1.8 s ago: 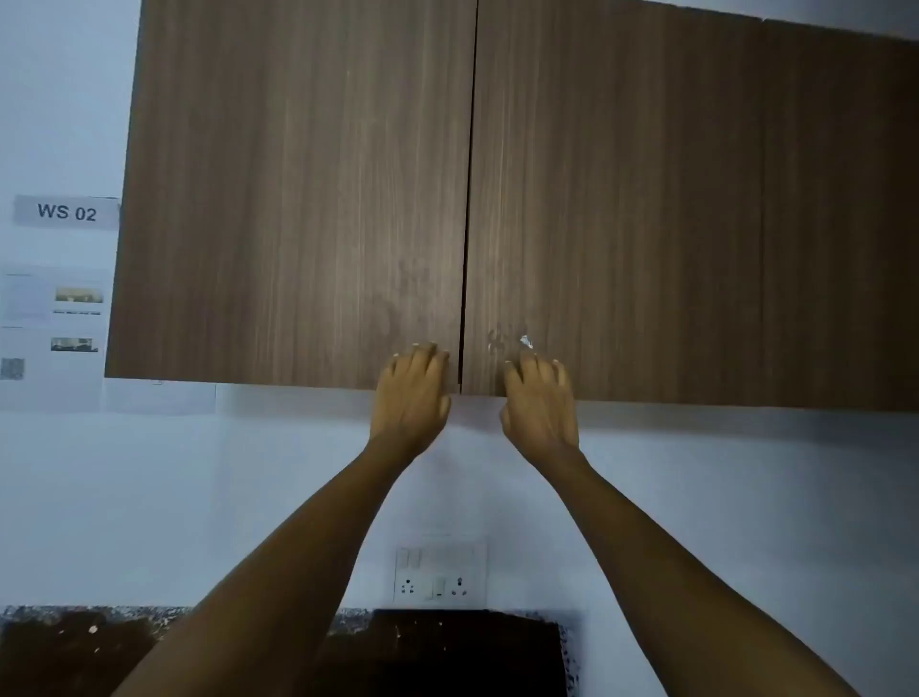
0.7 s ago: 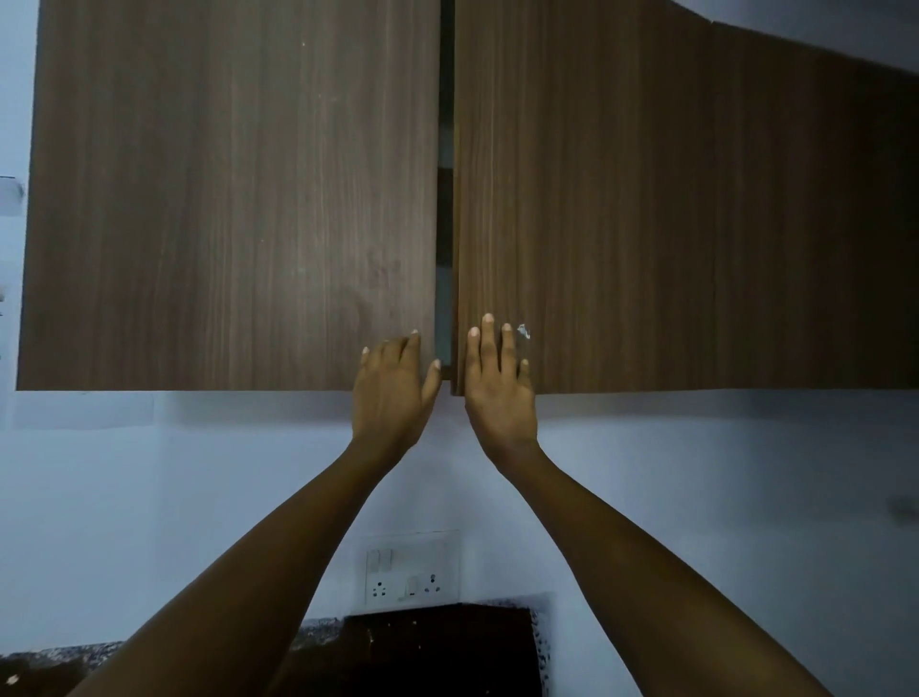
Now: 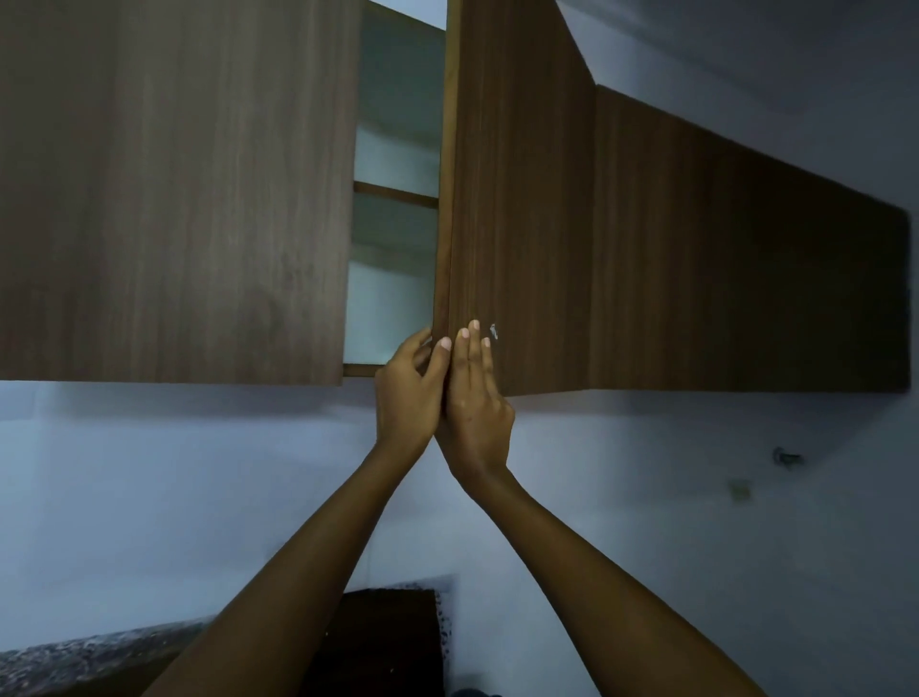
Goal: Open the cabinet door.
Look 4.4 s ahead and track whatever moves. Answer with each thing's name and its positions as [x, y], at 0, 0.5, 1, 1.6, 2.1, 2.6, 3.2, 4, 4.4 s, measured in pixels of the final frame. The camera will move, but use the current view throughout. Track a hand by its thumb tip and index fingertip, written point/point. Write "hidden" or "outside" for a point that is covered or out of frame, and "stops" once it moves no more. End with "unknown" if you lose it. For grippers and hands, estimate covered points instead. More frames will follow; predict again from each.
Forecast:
brown wooden cabinet door with sticker mark: [520, 194] [621, 184] [729, 187] [762, 213] [762, 214] [648, 230] stops
plain brown wooden cabinet door: [175, 187] [175, 187] [175, 187] [175, 187] [175, 187] [175, 187] [175, 187] [138, 203] [132, 196]
left hand: [443, 340]/[432, 323] [615, 304]/[596, 291] [822, 319]/[764, 281] outside/[893, 313] outside/[891, 317] [752, 381]/[740, 368] [408, 386]/[407, 400] [292, 365]/[312, 378] [283, 367]/[305, 381]
right hand: [431, 388]/[466, 333] [555, 389]/[613, 331] [734, 389]/[779, 338] [887, 399]/[873, 369] [891, 403]/[881, 369] [806, 418]/[797, 385] [454, 401]/[447, 390] [322, 329]/[338, 314] [318, 326]/[336, 307]

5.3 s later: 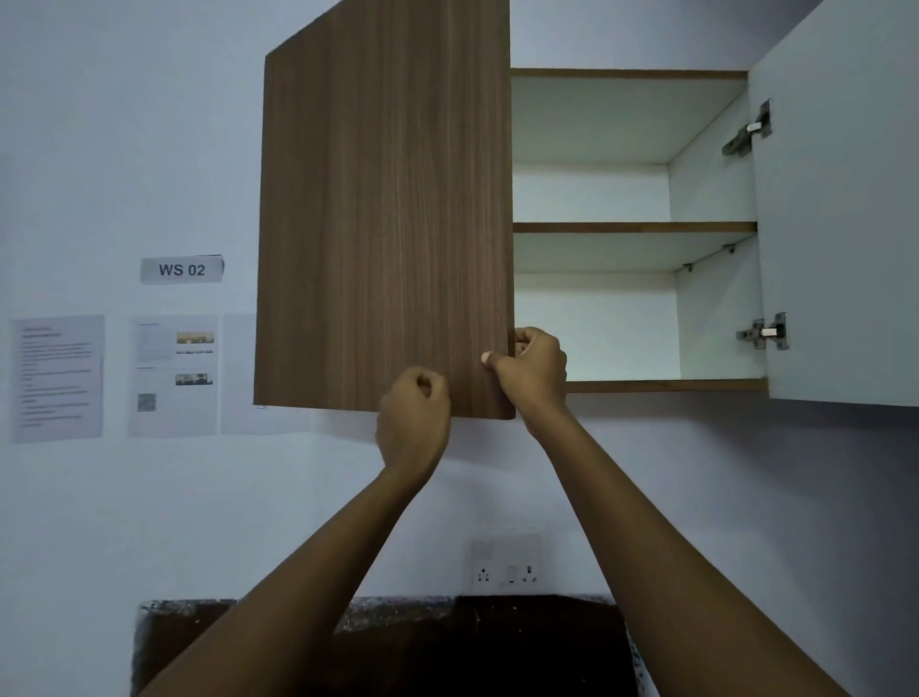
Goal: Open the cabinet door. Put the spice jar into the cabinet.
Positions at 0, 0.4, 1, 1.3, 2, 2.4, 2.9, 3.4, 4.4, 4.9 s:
plain brown wooden cabinet door: [385, 208] [285, 189] outside outside outside outside stops
left hand: [429, 376]/[440, 389] [445, 256]/[431, 221] [70, 195]/[54, 124] outside outside outside outside outside outside outside
right hand: [484, 349]/[502, 339] [422, 343]/[441, 341] [31, 327]/[66, 332] outside outside outside outside outside outside outside

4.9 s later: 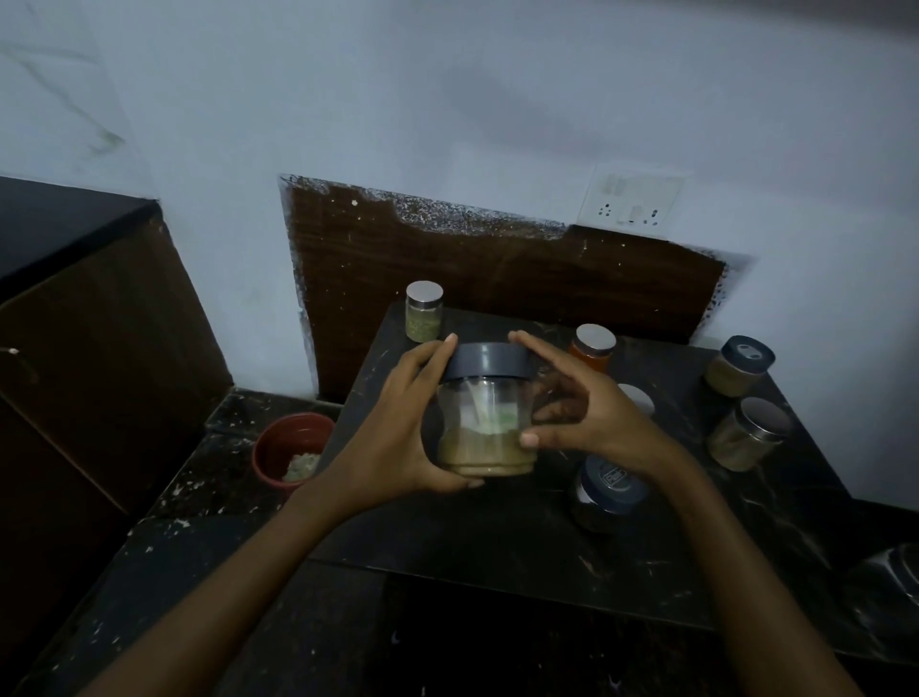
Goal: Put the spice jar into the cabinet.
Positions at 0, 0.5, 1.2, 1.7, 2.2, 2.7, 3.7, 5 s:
grey-lidded garam masala jar: [488, 411] [523, 423] [542, 438] [542, 451] [541, 451] [530, 451] [581, 281] outside
left hand: [485, 480]/[456, 329] [529, 505]/[499, 332] [537, 513]/[520, 346] [542, 534]/[526, 357] [543, 533]/[523, 355] [515, 535]/[496, 358] [544, 368]/[549, 216] outside
right hand: [519, 440]/[514, 332] [532, 492]/[534, 337] [545, 520]/[546, 347] [545, 530]/[539, 361] [541, 535]/[539, 358] [546, 533]/[545, 364] [587, 375]/[599, 212] outside

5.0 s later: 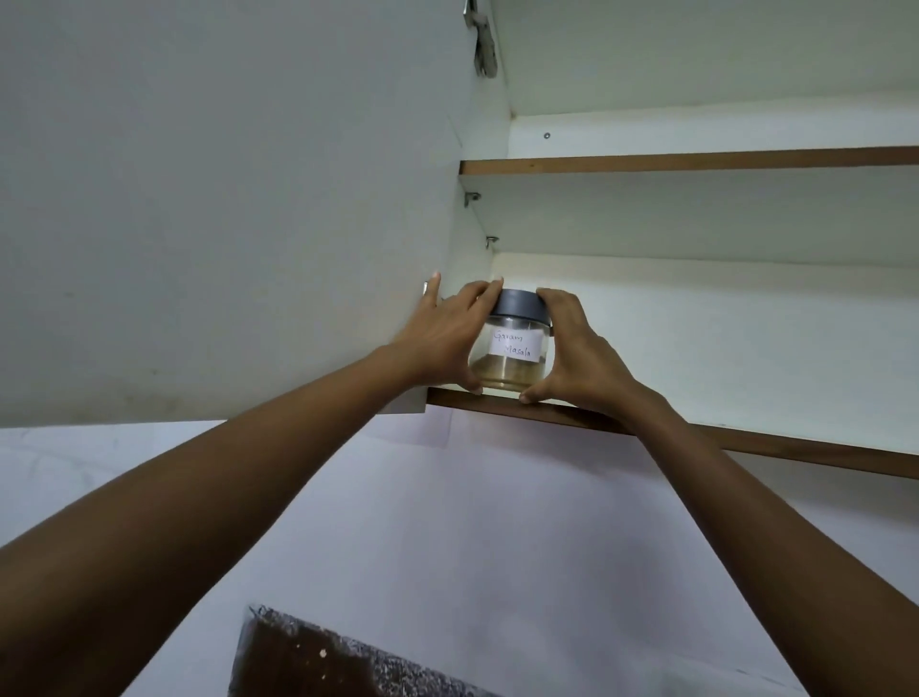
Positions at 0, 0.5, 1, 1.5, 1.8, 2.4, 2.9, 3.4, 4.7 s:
grey-lidded garam masala jar: [513, 341] [500, 348] [491, 349] [497, 356] stops
left hand: [484, 388]/[497, 274] [478, 371]/[477, 304] [465, 361]/[462, 289] [538, 442]/[545, 413] [591, 649]/[586, 605] unknown
right hand: [518, 401]/[536, 292] [506, 388]/[515, 307] [493, 389]/[513, 302] [552, 445]/[559, 424] [608, 665]/[618, 631] unknown

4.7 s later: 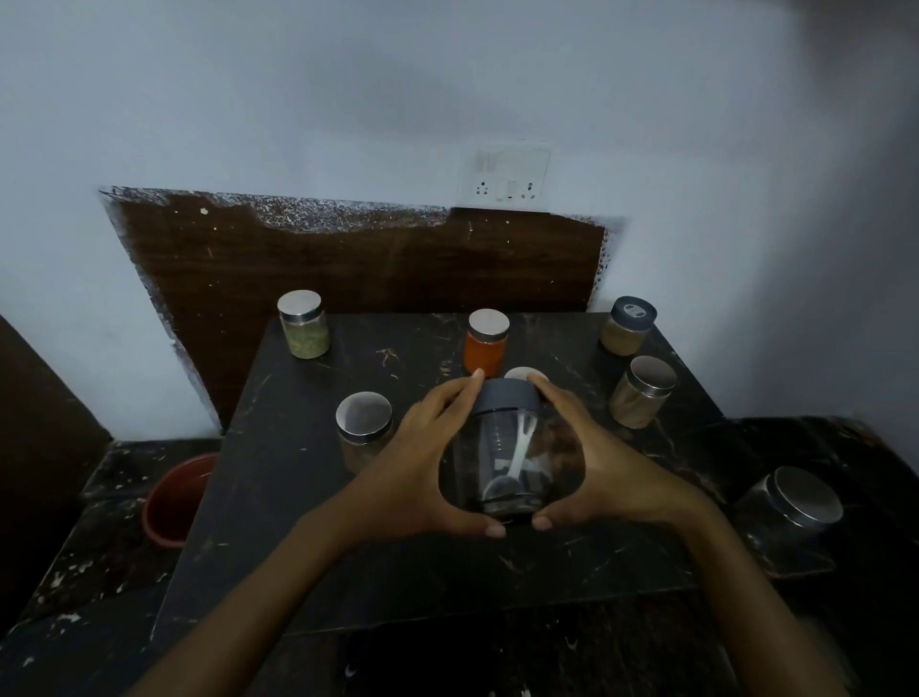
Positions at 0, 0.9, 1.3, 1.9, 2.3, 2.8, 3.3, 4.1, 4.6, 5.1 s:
grey-lidded black pepper jar: [510, 450] [520, 457] [521, 462] [523, 463] [514, 459] [504, 330] outside outside outside outside
left hand: [507, 535]/[485, 367] [507, 543]/[479, 373] [515, 541]/[481, 378] [517, 546]/[480, 378] [504, 542]/[474, 375] [489, 424]/[466, 246] outside outside outside outside
right hand: [530, 525]/[527, 369] [550, 531]/[544, 374] [550, 537]/[554, 379] [546, 539]/[550, 375] [545, 539]/[545, 371] [535, 430]/[540, 247] outside outside outside outside

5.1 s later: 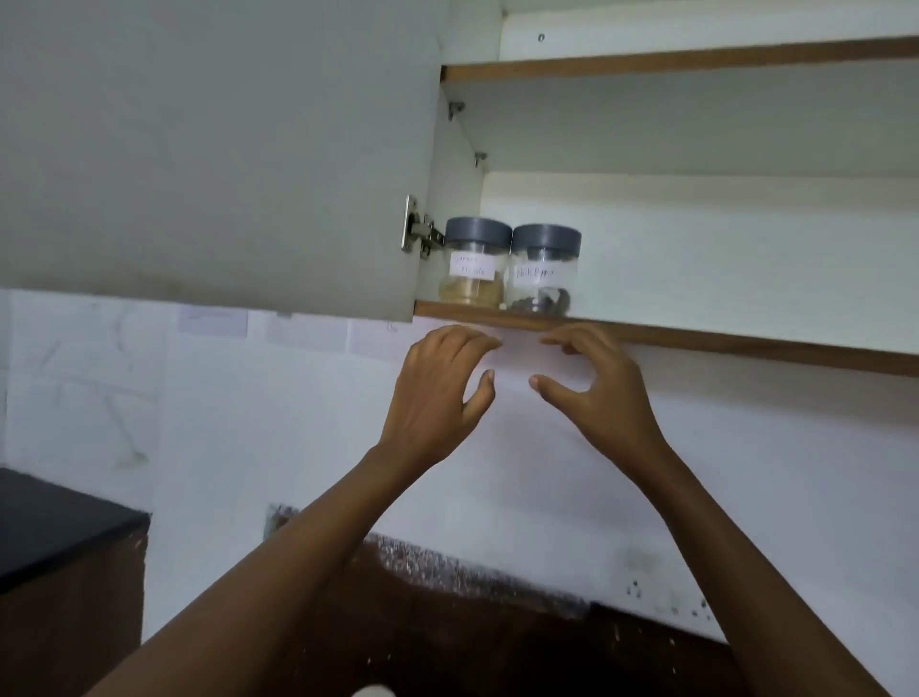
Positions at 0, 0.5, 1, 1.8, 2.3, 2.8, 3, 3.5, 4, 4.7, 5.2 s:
silver-lidded cinnamon jar: outside outside outside outside outside outside outside outside outside outside [665, 497]
left hand: [487, 367]/[493, 341] outside outside outside outside outside outside outside outside outside [621, 601]/[630, 405]
right hand: [530, 378]/[537, 345] outside outside outside outside outside outside outside outside outside [695, 641]/[706, 402]

